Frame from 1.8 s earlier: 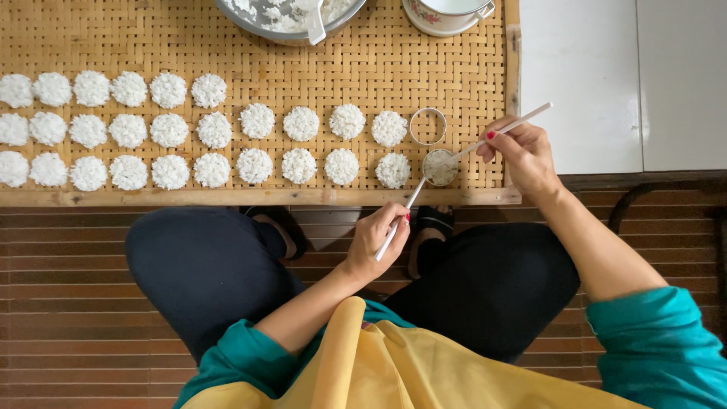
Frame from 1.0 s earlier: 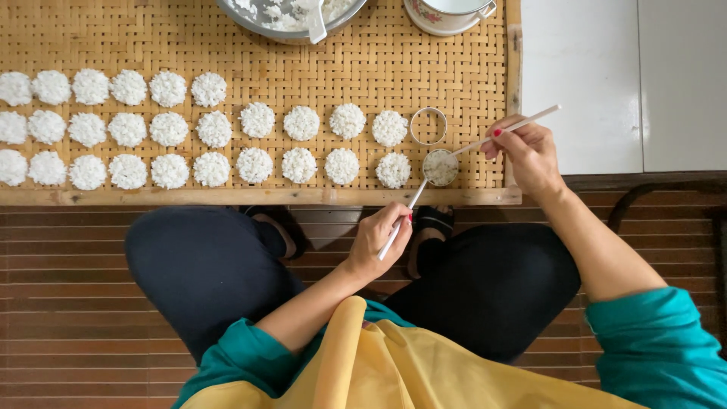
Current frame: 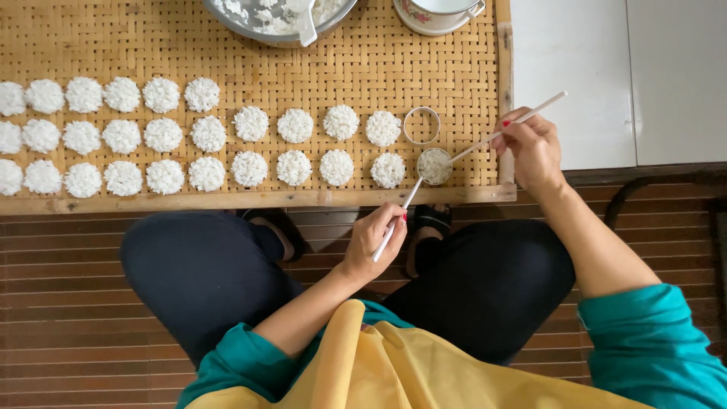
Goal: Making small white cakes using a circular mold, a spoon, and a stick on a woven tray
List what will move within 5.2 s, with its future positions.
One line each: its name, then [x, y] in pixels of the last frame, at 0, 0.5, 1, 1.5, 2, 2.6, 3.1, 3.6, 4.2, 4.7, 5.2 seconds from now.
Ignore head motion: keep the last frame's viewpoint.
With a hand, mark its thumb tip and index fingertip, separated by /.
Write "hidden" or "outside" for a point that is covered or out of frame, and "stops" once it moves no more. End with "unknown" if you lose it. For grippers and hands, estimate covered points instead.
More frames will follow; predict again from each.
pale pinkish chopstick: [507, 128] [495, 125] [498, 127] [498, 126] [498, 124] [492, 125] [491, 126] [490, 127] [491, 131] [496, 131] [497, 132]
right hand: [508, 120]/[499, 123] [488, 124]/[483, 124] [495, 123]/[491, 125] [496, 123]/[492, 123] [498, 120]/[493, 121] [489, 122]/[484, 121] [484, 125]/[478, 126] [482, 128]/[475, 128] [487, 128]/[483, 129] [497, 125]/[492, 126] [499, 125]/[494, 128]

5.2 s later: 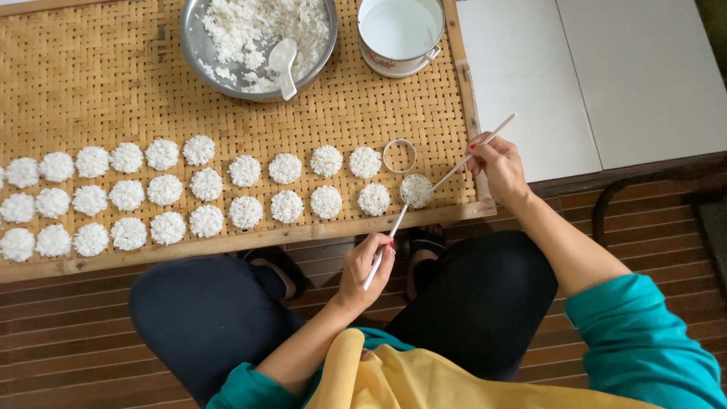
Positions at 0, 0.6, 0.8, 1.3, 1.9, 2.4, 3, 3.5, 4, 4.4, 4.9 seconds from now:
white plastic chopstick: [385, 247] [384, 247] [385, 246] [386, 248] [388, 249] [386, 247] [387, 250] [364, 231] [301, 154] [311, 153] [312, 153]
pale pinkish chopstick: [471, 153] [473, 152] [475, 150] [475, 149] [473, 149] [462, 150] [467, 149] [482, 142] [416, 130] [417, 135] [408, 144]
left hand: [391, 246]/[394, 244] [391, 246]/[393, 244] [391, 246]/[394, 244] [392, 247]/[395, 245] [393, 247]/[395, 246] [391, 247]/[393, 245] [392, 249]/[395, 247] [372, 228]/[381, 215] [312, 154]/[323, 152] [323, 153]/[332, 155] [324, 154]/[333, 154]
right hand: [472, 147]/[468, 150] [472, 146]/[467, 148] [474, 144]/[470, 147] [474, 142]/[469, 146] [472, 144]/[468, 147] [457, 150]/[451, 151] [463, 149]/[458, 149] [471, 143]/[464, 143] [409, 121]/[398, 130] [410, 133]/[409, 146] [400, 142]/[399, 149]

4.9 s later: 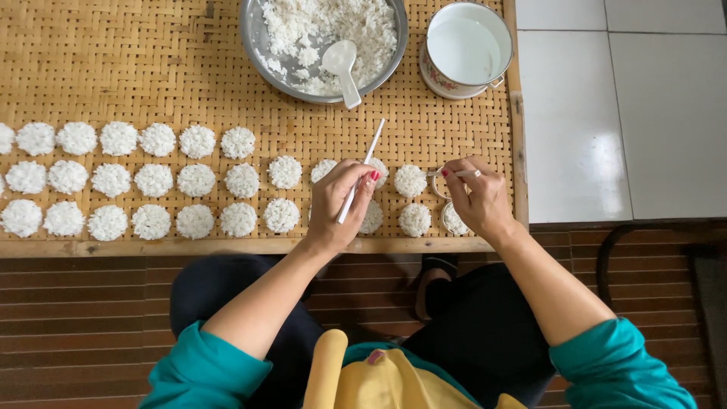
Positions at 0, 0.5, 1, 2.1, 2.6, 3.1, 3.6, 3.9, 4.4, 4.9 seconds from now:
white plastic chopstick: [361, 170] [362, 170] [364, 171] [238, 120] [231, 101] [261, 94] [261, 95] stops
pale pinkish chopstick: [454, 173] [448, 178] [480, 162] [263, 147] [258, 132] [271, 124] stops
white plastic rice spoon: [342, 69] [342, 69] [342, 69] [342, 69] [338, 50] [311, 17] [339, 22] [324, 54] [304, 69] [322, 65]
left hand: [374, 173]/[382, 174] [374, 173]/[383, 175] [377, 174]/[383, 175] [223, 107]/[254, 119] [241, 94]/[242, 85] [284, 102]/[259, 85] [283, 101]/[256, 82] [286, 102]/[258, 81] [286, 104]/[258, 84] [290, 105]/[263, 86]
right hand: [448, 169]/[444, 176] [443, 175]/[438, 179] [480, 157]/[473, 169] [355, 102]/[345, 99] [375, 63]/[369, 49] [357, 37]/[329, 12] [373, 24]/[361, 17] [362, 61]/[354, 57] [340, 79]/[324, 69] [361, 80]/[346, 65]

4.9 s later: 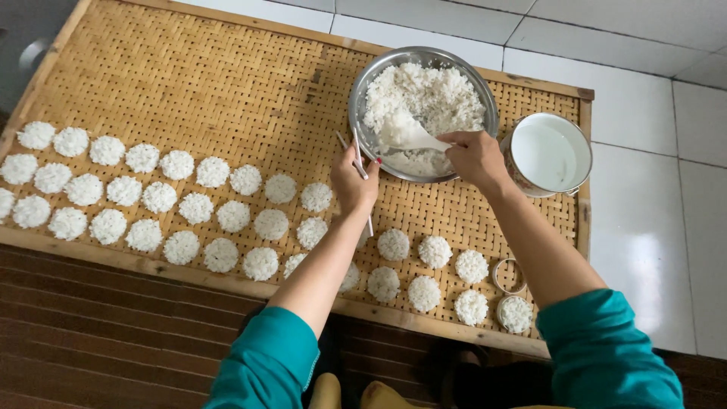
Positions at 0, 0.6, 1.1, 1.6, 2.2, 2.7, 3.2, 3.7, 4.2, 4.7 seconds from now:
white plastic chopstick: [358, 153] [350, 163] [358, 177] [369, 181] [376, 183] [378, 183] [372, 182] [363, 176] [457, 221] [491, 287]
pale pinkish chopstick: [357, 181] [365, 186] [371, 205] [383, 216] [387, 214] [389, 213] [393, 209] [392, 197] [486, 246] [610, 289]
white plastic rice spoon: [416, 136] [490, 187] [543, 271] [537, 265] [534, 258] [543, 273] [545, 235] [418, 152] [431, 149] [431, 149]
left hand: [377, 164]/[357, 143] [360, 151]/[367, 145] [368, 175]/[376, 161] [380, 181]/[389, 167] [386, 185]/[395, 171] [392, 186]/[400, 173] [386, 183]/[395, 169] [367, 171]/[384, 167] [454, 211]/[472, 224] [497, 285]/[496, 287]
right hand: [450, 155]/[437, 140] [526, 217]/[517, 196] [582, 304]/[571, 285] [584, 305]/[570, 281] [574, 278]/[547, 267] [589, 300]/[567, 287] [583, 278]/[579, 254] [450, 168]/[444, 160] [487, 270]/[490, 253] [653, 281]/[625, 288]

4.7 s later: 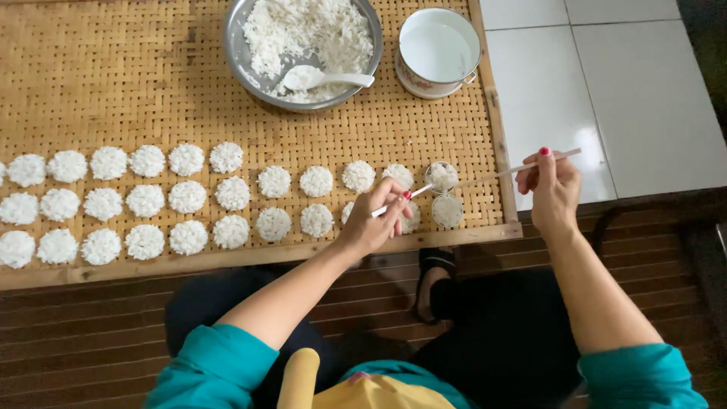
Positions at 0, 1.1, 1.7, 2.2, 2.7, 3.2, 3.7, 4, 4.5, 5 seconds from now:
pale pinkish chopstick: [515, 169] [510, 165] [486, 165] [496, 162] [487, 175] [490, 170] [495, 170] [507, 167] [499, 170] [507, 162]
left hand: [406, 197]/[408, 198] [414, 209]/[416, 213] [408, 208]/[411, 210] stops
right hand: [548, 149]/[527, 164] [539, 148]/[516, 162] [509, 151]/[491, 161] [524, 149]/[505, 156] [505, 157]/[489, 169] [517, 153]/[498, 166] [519, 153]/[501, 164] [536, 150]/[517, 163] [522, 153]/[503, 166] [533, 148]/[513, 161]

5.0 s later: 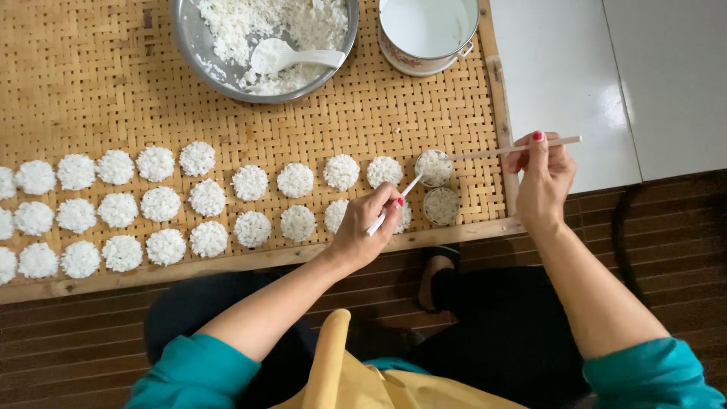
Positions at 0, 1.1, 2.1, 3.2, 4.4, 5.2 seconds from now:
pale pinkish chopstick: [511, 149] [499, 146] [484, 158] [490, 157] [496, 155] [492, 145]
right hand: [541, 132]/[518, 147] [528, 132]/[505, 141] [511, 140]/[491, 152] [514, 140]/[494, 152] [522, 138]/[500, 150] [519, 129]/[498, 138]

